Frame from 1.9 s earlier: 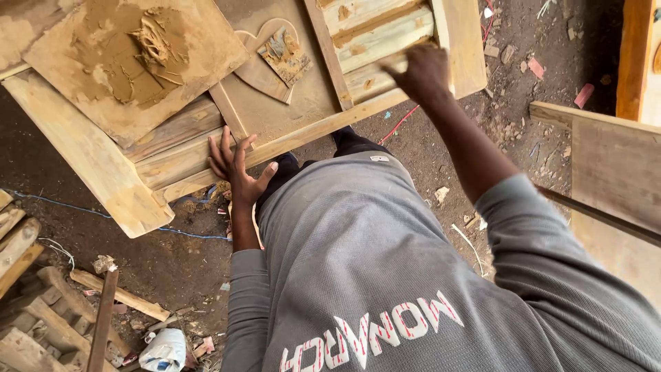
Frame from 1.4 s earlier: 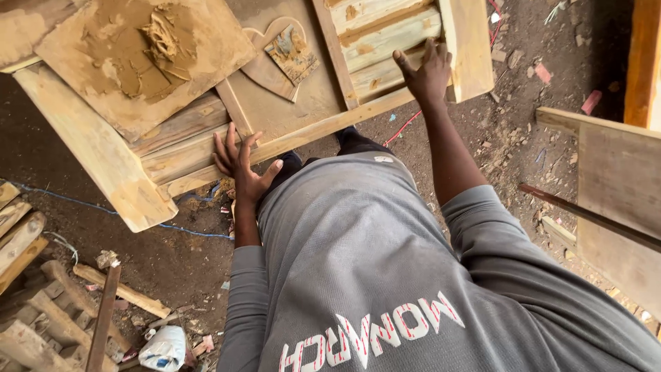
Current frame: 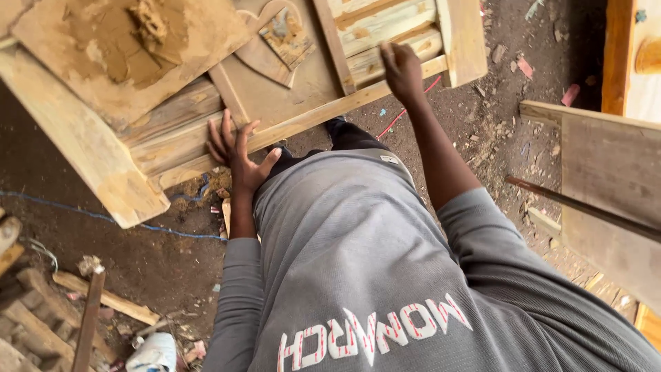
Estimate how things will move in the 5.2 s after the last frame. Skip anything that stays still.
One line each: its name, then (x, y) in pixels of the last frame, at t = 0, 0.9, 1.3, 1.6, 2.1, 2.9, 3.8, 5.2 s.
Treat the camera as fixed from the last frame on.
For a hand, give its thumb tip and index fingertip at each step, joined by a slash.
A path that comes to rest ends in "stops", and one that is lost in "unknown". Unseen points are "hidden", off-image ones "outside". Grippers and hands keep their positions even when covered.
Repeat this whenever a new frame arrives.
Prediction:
left hand: (283, 151)/(260, 125) (289, 154)/(275, 129) (289, 153)/(278, 130) (284, 161)/(269, 133) (282, 169)/(262, 133) (281, 165)/(258, 132) (284, 162)/(260, 127) (283, 164)/(259, 135)
right hand: (381, 45)/(386, 51) (202, 91)/(181, 60) (211, 81)/(213, 71) (347, 56)/(337, 49) (432, 55)/(425, 46) (397, 62)/(392, 65) (404, 55)/(403, 41) (295, 76)/(292, 67)

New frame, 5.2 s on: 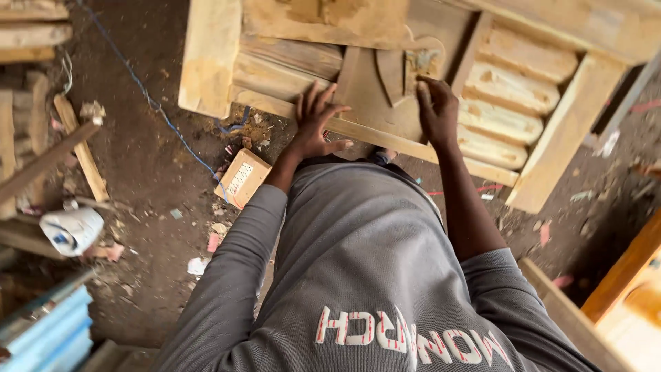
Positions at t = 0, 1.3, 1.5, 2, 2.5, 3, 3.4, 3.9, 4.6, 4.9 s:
right hand: (420, 85)/(419, 78) (434, 96)/(432, 87) (493, 143)/(494, 129) (473, 137)/(466, 139) (477, 140)/(472, 128) (483, 136)/(475, 134) (485, 134)/(488, 138) (485, 147)/(497, 132) (489, 148)/(501, 143) (475, 146)/(471, 137)

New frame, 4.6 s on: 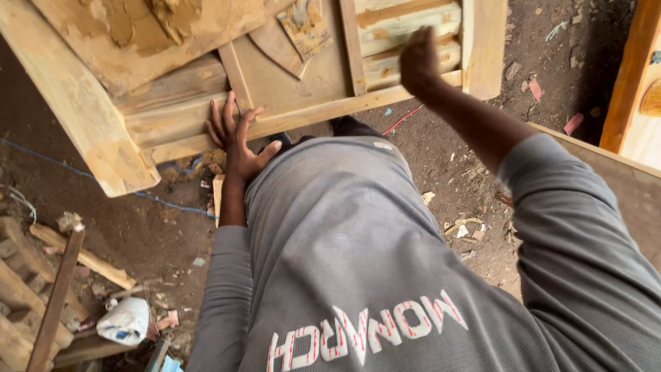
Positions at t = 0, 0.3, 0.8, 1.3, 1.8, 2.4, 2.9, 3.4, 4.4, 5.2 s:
left hand: (284, 144)/(261, 112) (284, 143)/(262, 111) (286, 142)/(263, 111) (285, 146)/(265, 111) (285, 148)/(266, 112) (286, 146)/(264, 113) (284, 148)/(265, 114) (282, 149)/(261, 117) (285, 150)/(270, 116) (294, 150)/(278, 114)
right hand: (415, 62)/(423, 50) (399, 68)/(391, 61) (406, 68)/(407, 45) (443, 72)/(438, 45) (417, 63)/(422, 41) (412, 56)/(414, 43) (310, 68)/(297, 48) (207, 61)/(184, 26) (400, 37)/(365, 42) (439, 46)/(400, 48)

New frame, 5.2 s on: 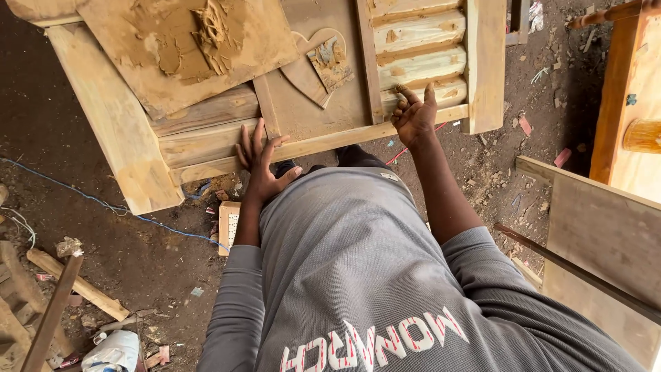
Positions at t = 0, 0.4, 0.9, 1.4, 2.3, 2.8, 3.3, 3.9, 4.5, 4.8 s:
small lump of brown wood filler: hidden hidden hidden hidden hidden hidden hidden (236, 89) (399, 89) (396, 88)
right hand: (432, 85)/(398, 87) (385, 97)/(397, 99) (402, 89)/(405, 91) (411, 79)/(406, 82) (369, 86)/(381, 108) (356, 81)/(357, 72) (220, 91)/(209, 58) (234, 93)/(232, 89) (404, 90)/(399, 91) (400, 91)/(397, 94)

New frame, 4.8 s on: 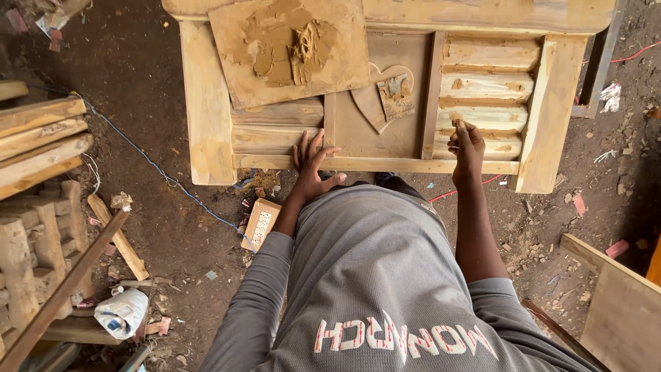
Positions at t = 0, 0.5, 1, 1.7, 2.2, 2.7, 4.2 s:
small lump of brown wood filler: (456, 122) (452, 118) (450, 116) (462, 126) (441, 133) hidden hidden
right hand: (460, 125)/(456, 128) (451, 122)/(449, 122) (452, 120)/(448, 120) (465, 135)/(460, 125) (444, 141)/(438, 132) (454, 144)/(446, 134) (406, 145)/(419, 131)

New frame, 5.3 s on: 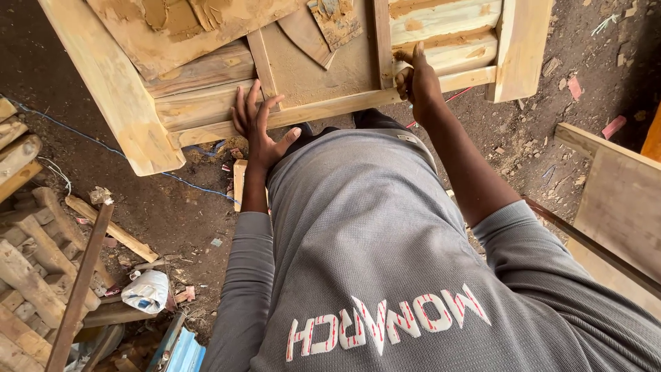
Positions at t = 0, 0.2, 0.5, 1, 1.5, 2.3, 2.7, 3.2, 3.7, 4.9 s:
right hand: (421, 46)/(395, 55) (418, 45)/(390, 57) (432, 34)/(396, 42) (406, 91)/(395, 50) (435, 45)/(421, 53) (411, 36)/(389, 54) (419, 61)/(411, 39) (409, 89)/(405, 57) (425, 34)/(414, 54) (428, 32)/(397, 52)

